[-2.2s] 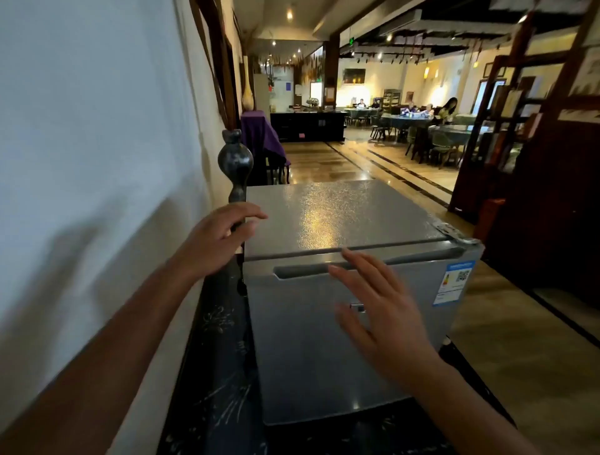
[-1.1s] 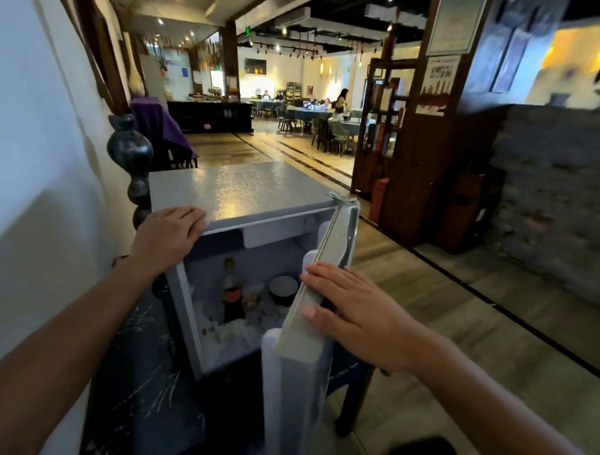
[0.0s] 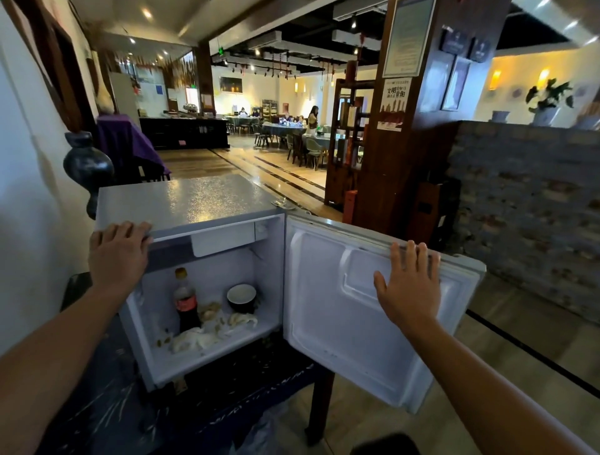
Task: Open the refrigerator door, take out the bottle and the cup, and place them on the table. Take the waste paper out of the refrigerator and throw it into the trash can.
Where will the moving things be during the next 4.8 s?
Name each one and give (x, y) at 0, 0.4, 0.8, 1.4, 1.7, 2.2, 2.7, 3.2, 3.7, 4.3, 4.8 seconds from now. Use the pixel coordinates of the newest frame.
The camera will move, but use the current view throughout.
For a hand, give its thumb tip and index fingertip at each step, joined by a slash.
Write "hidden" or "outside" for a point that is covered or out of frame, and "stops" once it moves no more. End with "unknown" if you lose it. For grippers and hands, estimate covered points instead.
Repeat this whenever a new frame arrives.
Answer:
gray mini fridge door: (370, 310) (378, 299) (337, 320) stops
cola bottle with yellow cap: (186, 302) (186, 302) (186, 302) (186, 302) (186, 302) (188, 297) (171, 306) (53, 416) (34, 433) (42, 436) (41, 432)
black cup with white interior: (242, 298) (242, 298) (242, 298) (242, 298) (242, 298) (240, 295) (226, 302) (154, 394) (127, 412) (128, 412) (123, 414)
left hand: (144, 239)/(142, 228) (145, 240)/(141, 225) (155, 264)/(156, 250) (189, 354)/(179, 341) (194, 316)/(165, 306) (199, 292)/(179, 285) (180, 306)/(157, 296) (75, 414)/(38, 407) (54, 426)/(14, 421) (54, 453)/outside (179, 346)/(174, 341)
right hand: (378, 273)/(401, 247) (380, 268)/(402, 241) (344, 269)/(360, 247) (243, 341)/(247, 323) (247, 315)/(257, 320) (248, 302)/(247, 310) (238, 316)/(236, 315) (171, 405)/(170, 401) (135, 432)/(137, 434) (131, 437)/(133, 436) (228, 327)/(226, 310)

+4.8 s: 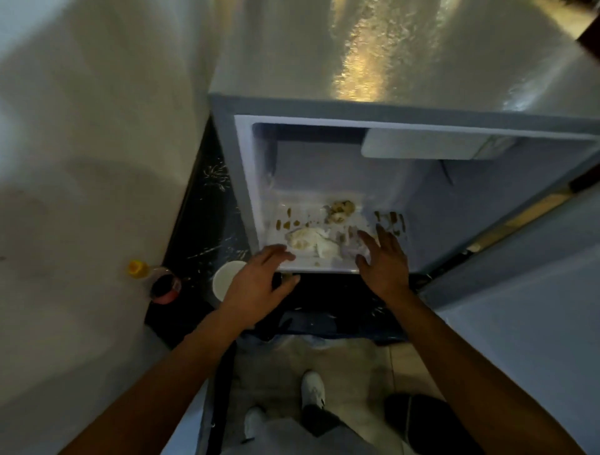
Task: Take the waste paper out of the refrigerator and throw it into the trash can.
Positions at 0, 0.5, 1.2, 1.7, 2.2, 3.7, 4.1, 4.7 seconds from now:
crumpled white tissue: (312, 242) (323, 248) (307, 253) (302, 256) (302, 249) outside outside outside
brown-stained crumpled tissue wad: (340, 211) (340, 211) (330, 215) (334, 220) (336, 227) outside outside outside
left hand: (297, 277)/(293, 258) (333, 253)/(325, 233) (309, 260)/(307, 247) (296, 258)/(302, 244) (297, 249)/(301, 232) outside outside outside
right hand: (358, 257)/(364, 232) (369, 254)/(363, 239) (341, 224)/(338, 211) (345, 230)/(345, 212) (338, 234)/(342, 213) outside outside outside

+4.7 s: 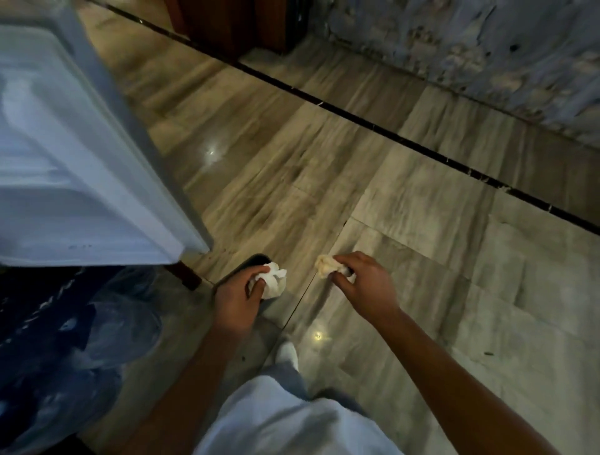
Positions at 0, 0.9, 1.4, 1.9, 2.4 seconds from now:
crumpled white tissue: (271, 280) (264, 245) (261, 260) (253, 288) (249, 287)
brown-stained crumpled tissue wad: (330, 266) (293, 203) (274, 225) (258, 273) (256, 283)
left hand: (261, 278)/(267, 267) (261, 252)/(254, 244) (258, 263)/(252, 260) (250, 292)/(247, 290) (253, 292)/(241, 291)
right hand: (332, 271)/(335, 256) (301, 210)/(293, 202) (280, 227)/(271, 223) (260, 272)/(253, 268) (259, 282)/(250, 277)

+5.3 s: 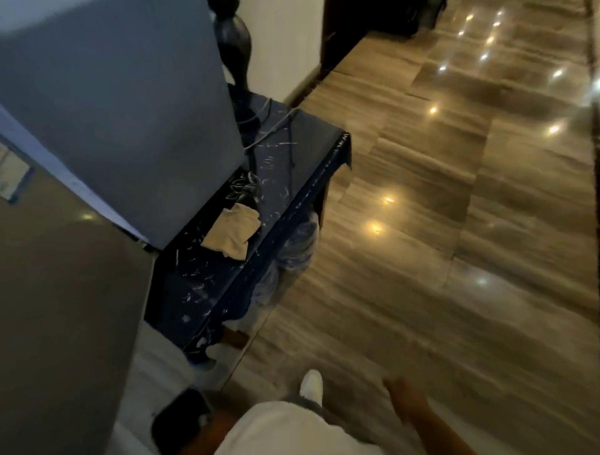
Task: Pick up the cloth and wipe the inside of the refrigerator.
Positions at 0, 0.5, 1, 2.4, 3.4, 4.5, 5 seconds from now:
beige cloth: (232, 231) (232, 231) (232, 231) (229, 260) outside hidden outside

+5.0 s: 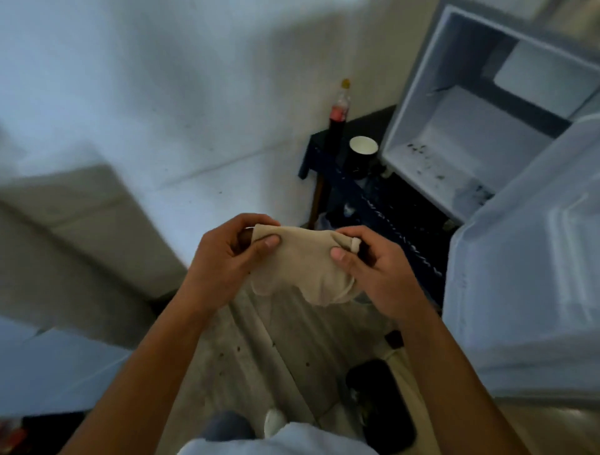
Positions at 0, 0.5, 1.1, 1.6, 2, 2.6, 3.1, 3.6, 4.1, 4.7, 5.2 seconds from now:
beige cloth: (305, 264) (352, 151) (421, 118) (448, 123) (442, 167) (469, 206) (454, 180) (477, 193) (437, 174) (477, 184) (438, 181)
left hand: (278, 239)/(279, 224) (343, 130)/(349, 123) (420, 97)/(425, 92) (460, 14)/(464, 12) (473, 4)/outside (471, 11)/outside stops
right hand: (333, 255)/(329, 245) (371, 149)/(368, 147) (437, 123)/(438, 124) (467, 116)/(469, 117) (447, 168)/(446, 173) (456, 202)/(466, 200) (436, 179)/(449, 180) (465, 190)/(477, 191) (417, 175)/(425, 174) (464, 175)/(470, 187) (426, 185)/(435, 179)

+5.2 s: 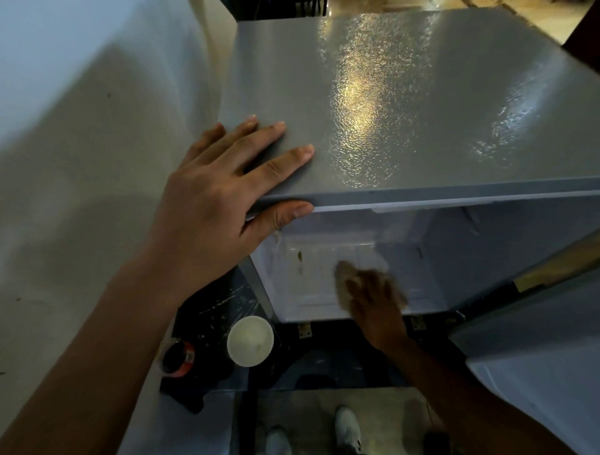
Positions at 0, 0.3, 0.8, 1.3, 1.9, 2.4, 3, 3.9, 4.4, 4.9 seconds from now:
beige cloth: (364, 286) (411, 256) (391, 276) (302, 260) (312, 260) (333, 256) (407, 267) (402, 254) (339, 262) (332, 233)
right hand: (361, 304)/(358, 285) (391, 258)/(404, 260) (388, 286)/(392, 271) (292, 273)/(292, 264) (299, 274)/(301, 261) (313, 270)/(321, 259) (393, 264)/(402, 261) (382, 247)/(395, 250) (338, 269)/(330, 265) (332, 230)/(342, 221)

